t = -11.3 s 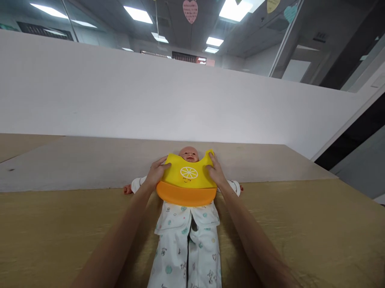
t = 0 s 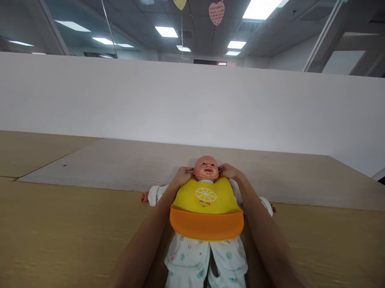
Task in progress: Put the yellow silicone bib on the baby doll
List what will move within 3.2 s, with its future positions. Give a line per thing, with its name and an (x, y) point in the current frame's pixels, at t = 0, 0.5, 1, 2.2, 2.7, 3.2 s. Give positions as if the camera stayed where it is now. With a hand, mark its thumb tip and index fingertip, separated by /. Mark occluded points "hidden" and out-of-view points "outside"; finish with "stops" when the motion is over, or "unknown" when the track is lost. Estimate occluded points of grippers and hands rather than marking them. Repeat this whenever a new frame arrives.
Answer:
left hand: (193, 177)/(199, 174) (194, 176)/(193, 170) (178, 175)/(184, 183) outside (175, 199)/(180, 190) (166, 205)/(171, 194)
right hand: (218, 177)/(215, 177) (220, 177)/(216, 174) (246, 197)/(238, 198) (269, 253)/(271, 242) (248, 211)/(244, 187) (256, 210)/(252, 197)

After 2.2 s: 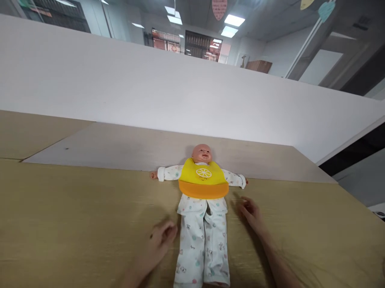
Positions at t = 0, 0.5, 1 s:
left hand: (177, 227)/(175, 234) (177, 176)/(180, 170) (172, 180)/(174, 173)
right hand: (239, 204)/(241, 200) (229, 184)/(228, 168) (234, 182)/(233, 174)

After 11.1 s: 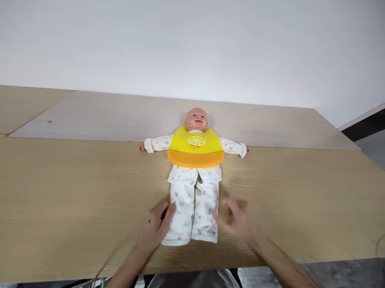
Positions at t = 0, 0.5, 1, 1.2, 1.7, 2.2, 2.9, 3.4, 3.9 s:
left hand: (174, 204)/(166, 219) (159, 188)/(154, 205) (156, 158)/(156, 166) (158, 153)/(159, 160) (157, 151)/(152, 160) (158, 151)/(153, 159) (160, 152)/(154, 160) (162, 153)/(158, 160) (161, 154)/(158, 160)
right hand: (213, 214)/(220, 211) (212, 241)/(215, 242) (230, 252)/(236, 248) (235, 174)/(241, 182) (238, 151)/(240, 156) (246, 148)/(245, 155) (245, 148)/(244, 155) stops

